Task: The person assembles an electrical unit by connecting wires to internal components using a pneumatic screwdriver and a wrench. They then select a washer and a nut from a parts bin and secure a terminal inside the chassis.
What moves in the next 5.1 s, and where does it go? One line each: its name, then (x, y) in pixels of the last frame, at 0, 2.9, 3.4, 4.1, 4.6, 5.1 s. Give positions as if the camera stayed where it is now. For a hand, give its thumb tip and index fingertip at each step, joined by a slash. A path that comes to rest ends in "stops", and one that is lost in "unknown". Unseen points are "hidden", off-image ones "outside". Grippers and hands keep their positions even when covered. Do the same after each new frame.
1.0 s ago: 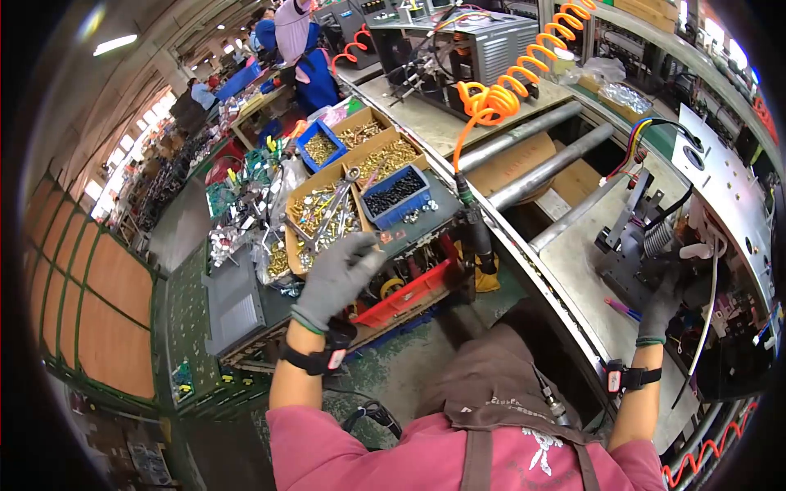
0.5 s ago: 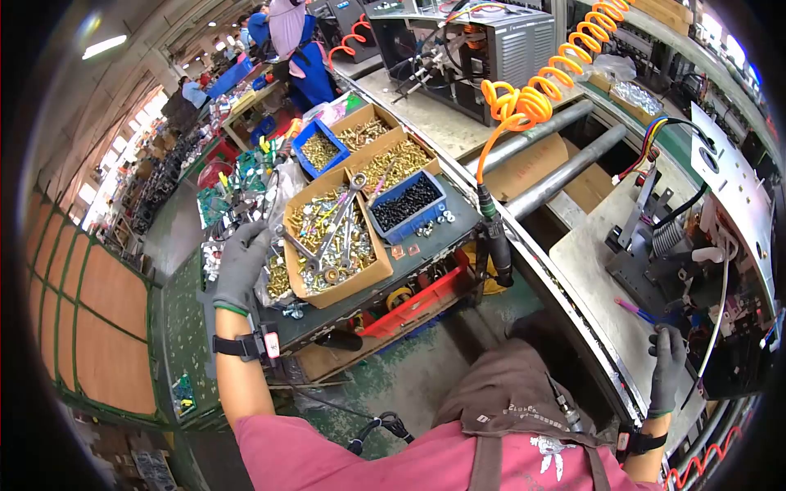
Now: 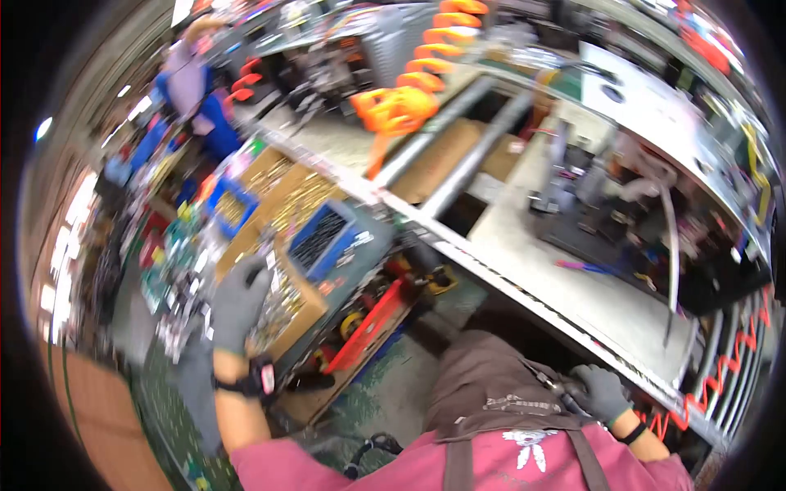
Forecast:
black cable harness with red twisted wire: hidden hidden hidden hidden (715, 386) (725, 369)

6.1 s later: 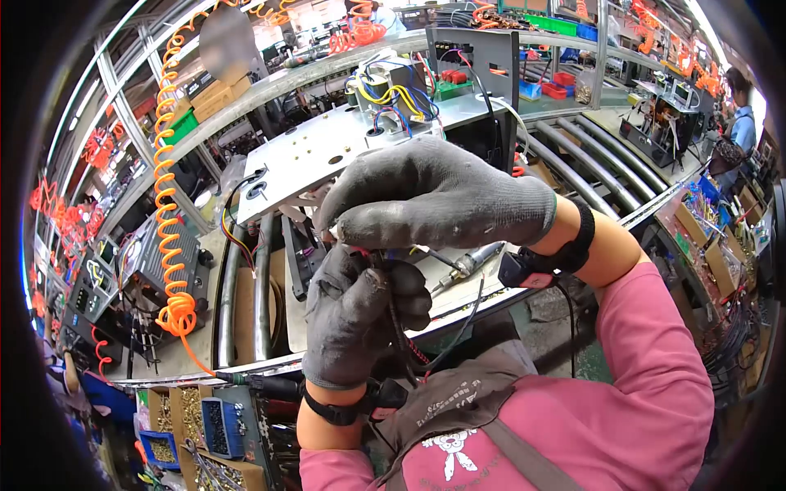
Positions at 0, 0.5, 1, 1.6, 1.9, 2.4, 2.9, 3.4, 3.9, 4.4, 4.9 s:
black cable harness with red twisted wire: (393, 313) (378, 247) (461, 206) (474, 175) (559, 192) (429, 135) (410, 37) (411, 75) (378, 57) (277, 96) (280, 111)
left hand: (372, 276)/(389, 239) (320, 164)/(337, 138) (458, 290)/(382, 193) (396, 295)/(410, 295) (435, 271)/(440, 275) (308, 208)/(341, 214) (262, 226)/(268, 217) (272, 200)/(279, 189) (271, 172)/(277, 164) (279, 211)/(280, 203) (298, 302)/(300, 306)
right hand: (351, 226)/(330, 219) (389, 310)/(392, 282) (450, 138)/(446, 172) (585, 43)/(572, 41) (667, 69)/(659, 53) (324, 209)/(311, 202) (277, 100)/(285, 101) (292, 114)/(292, 113) (264, 124)/(280, 116) (260, 110)/(278, 108) (251, 186)/(263, 186)

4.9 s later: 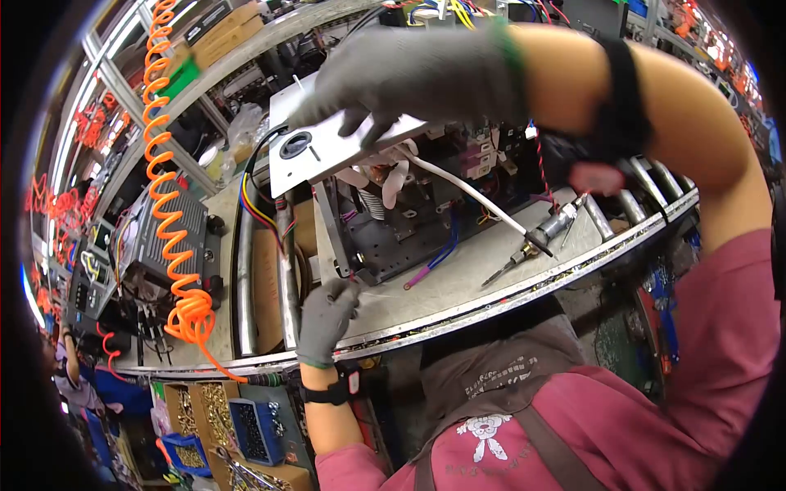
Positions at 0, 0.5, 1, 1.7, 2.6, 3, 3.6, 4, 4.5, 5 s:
left hand: (349, 287)/(349, 290) (396, 275)/(395, 271) (310, 459)/(292, 451) outside outside outside outside outside outside outside
right hand: (312, 143)/(322, 141) (502, 340)/(480, 326) (430, 383)/(414, 381) (181, 429)/(179, 417) (202, 429)/(197, 416) (175, 419)/(178, 412) (247, 447)/(252, 446) (309, 455)/(293, 449) (295, 462)/(285, 456) (312, 457)/(303, 462)

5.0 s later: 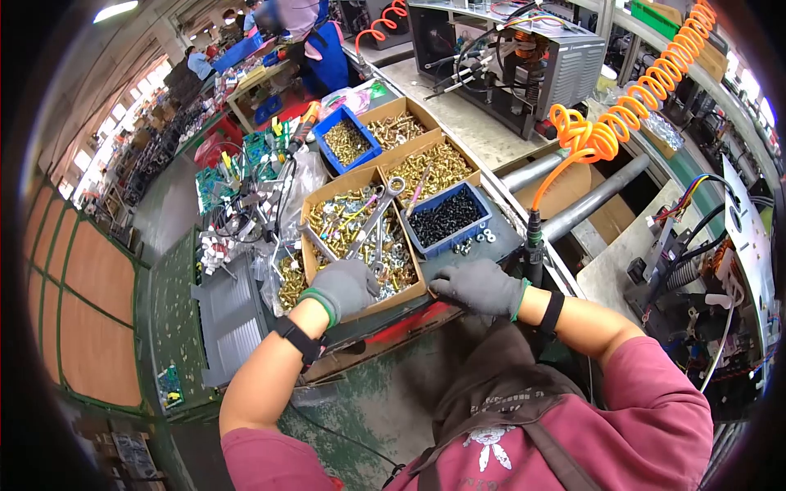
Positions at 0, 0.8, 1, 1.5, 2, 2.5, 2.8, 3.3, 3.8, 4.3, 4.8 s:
black cable harness with red twisted wire: (765, 202) (765, 202) (765, 202) (765, 202) (765, 202) (765, 202) (765, 202) (663, 295) (656, 277) (665, 275) (666, 277)
square copper plate with hole: hidden hidden (463, 322) (534, 338) (567, 352) (642, 362) (647, 370) stops
brass bolt: hidden hidden hidden hidden hidden hidden hidden hidden (653, 394) (664, 382) (658, 324)
left hand: (368, 297)/(372, 292) (321, 200)/(327, 197) (353, 204)/(334, 201) (354, 204)/(340, 204) (332, 185)/(327, 184) (622, 336)/(622, 320) (642, 365)/(643, 356) (638, 333)/(642, 334) (656, 331)/(647, 310) (664, 323)/(656, 324) (668, 319)/(661, 317)
right hand: (452, 296)/(439, 287) (449, 302)/(440, 293) (472, 331)/(467, 318) (538, 343)/(540, 334) (575, 363)/(575, 351) (647, 369)/(649, 363) (668, 376)/(673, 369) (668, 378)/(665, 378) (651, 401)/(656, 385) (666, 394)/(665, 381) (661, 325)/(659, 313)

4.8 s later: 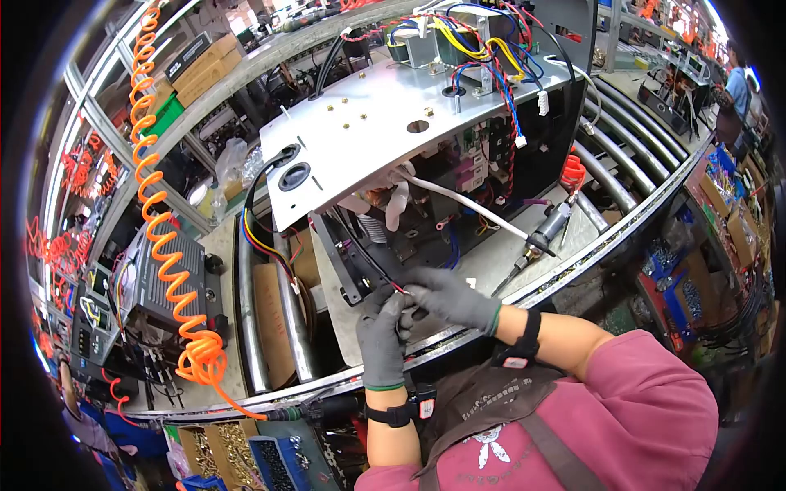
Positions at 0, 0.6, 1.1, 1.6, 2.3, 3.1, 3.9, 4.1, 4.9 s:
black cable harness with red twisted wire: (366, 254) (365, 246) (372, 252) (373, 255) (344, 250) (366, 259) (382, 264) (386, 259) (331, 66)
brass bolt: (407, 291) (430, 272) (424, 270) (406, 280) (406, 280) (407, 280) (434, 289) (443, 288) (437, 283)
blue wire with purple-sleeved terminal: (452, 258) (452, 258) (452, 258) (452, 258) (441, 276) (425, 270) (428, 275) (433, 275) (431, 294)
left hand: (395, 294)/(398, 290) (413, 275)/(413, 265) (412, 273)/(417, 262) (410, 282)/(400, 273) (398, 264)/(392, 257) (412, 283)/(403, 266) (444, 295)/(434, 286) (451, 290)/(432, 278) (394, 239)/(380, 217)
right hand: (407, 291)/(396, 284) (444, 276)/(432, 263) (434, 278)/(432, 259) (477, 289)/(473, 276) (456, 271)/(451, 261) (416, 261)/(405, 257) (438, 271)/(425, 267) (444, 273)/(431, 268) (445, 286)/(431, 277)

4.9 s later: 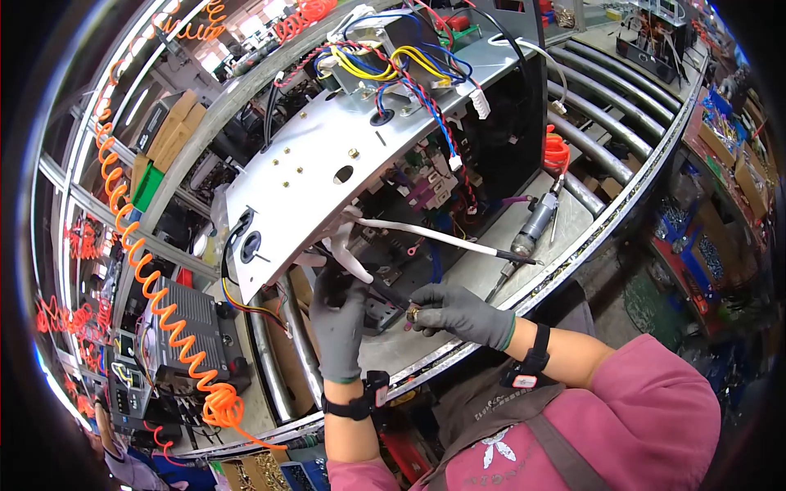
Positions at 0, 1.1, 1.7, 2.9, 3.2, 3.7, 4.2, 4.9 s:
blue wire with purple-sleeved terminal: (411, 322) hidden hidden hidden hidden hidden (429, 285) (429, 285)
left hand: (357, 282)/(342, 261) (343, 276)/(336, 259) (358, 262)/(355, 248) (365, 244)/(363, 230) (366, 233)/(365, 218) (361, 289)/(342, 283) (466, 296)/(459, 290) (474, 295)/(462, 293)
right hand: (419, 316)/(409, 305) (391, 252)/(365, 243) (385, 256)/(369, 246) (386, 251)/(372, 243) (390, 242)/(378, 235) (384, 240)/(369, 231) (441, 250)/(426, 247) (452, 253)/(440, 252)

